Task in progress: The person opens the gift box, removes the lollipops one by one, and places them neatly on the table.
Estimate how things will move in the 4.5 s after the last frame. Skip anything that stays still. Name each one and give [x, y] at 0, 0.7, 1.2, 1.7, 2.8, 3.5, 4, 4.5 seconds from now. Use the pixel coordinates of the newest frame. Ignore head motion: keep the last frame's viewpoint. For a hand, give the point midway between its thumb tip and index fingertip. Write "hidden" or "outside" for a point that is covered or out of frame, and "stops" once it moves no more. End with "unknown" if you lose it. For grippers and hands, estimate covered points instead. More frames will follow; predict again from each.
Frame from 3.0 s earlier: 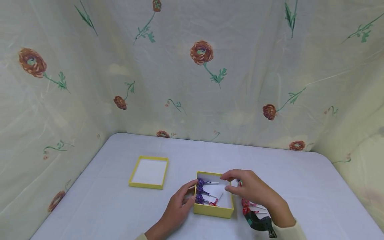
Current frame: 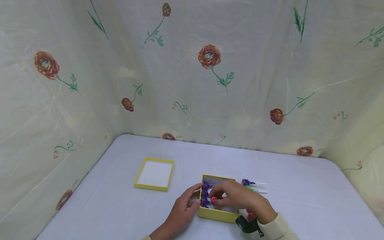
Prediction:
red lollipop: [214, 200] [216, 191] [232, 182] [250, 177] [263, 180] [265, 183] [264, 185] [263, 187]
right hand: [214, 196] [217, 187] [232, 178] [248, 174] [260, 176] [262, 180] [262, 182] [260, 183]

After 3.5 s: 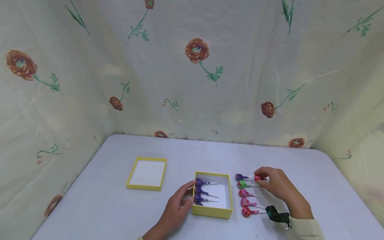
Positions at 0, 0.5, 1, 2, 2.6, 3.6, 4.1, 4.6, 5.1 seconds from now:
right hand: [255, 174] [254, 176] [253, 178] [252, 175] [247, 174] [231, 175] [220, 180] [210, 185] [204, 190]

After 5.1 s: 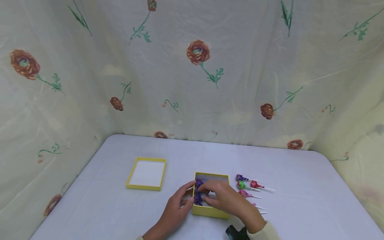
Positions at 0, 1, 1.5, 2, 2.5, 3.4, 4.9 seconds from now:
purple lollipop: [198, 199] [199, 200] [198, 200] [198, 200] [198, 200] [198, 199] [205, 188]
right hand: [204, 190] [203, 194] [202, 195] [202, 194] [203, 194] [202, 194] [207, 182]

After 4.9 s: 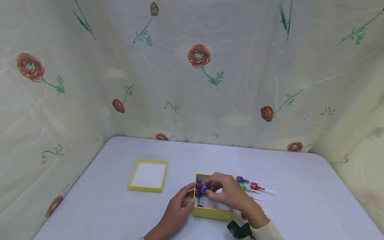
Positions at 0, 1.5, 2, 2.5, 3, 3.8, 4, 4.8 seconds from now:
purple lollipop: [205, 189] [233, 185] [248, 187] [255, 187] [257, 191] [257, 193] stops
right hand: [208, 183] [233, 181] [246, 182] [253, 183] [255, 185] stops

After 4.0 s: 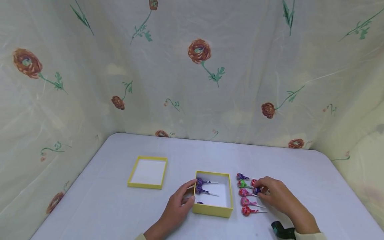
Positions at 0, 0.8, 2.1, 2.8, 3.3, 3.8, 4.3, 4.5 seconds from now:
right hand: [255, 187] [256, 184] [246, 185] [224, 185] [209, 185] [203, 190] [203, 195] [203, 196]

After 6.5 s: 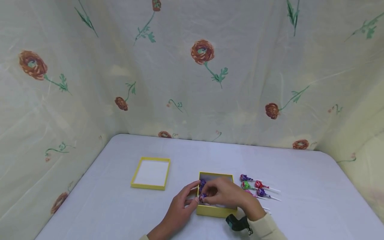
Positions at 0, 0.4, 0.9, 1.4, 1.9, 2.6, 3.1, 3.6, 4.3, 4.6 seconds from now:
purple lollipop: [203, 198] [205, 194] [205, 192] [208, 189] [219, 190] [244, 194] [257, 194] [266, 194] [267, 197] [266, 197]
right hand: [206, 193] [208, 190] [208, 187] [212, 185] [221, 186] [244, 189] [255, 188] [260, 187] [264, 192] [265, 193]

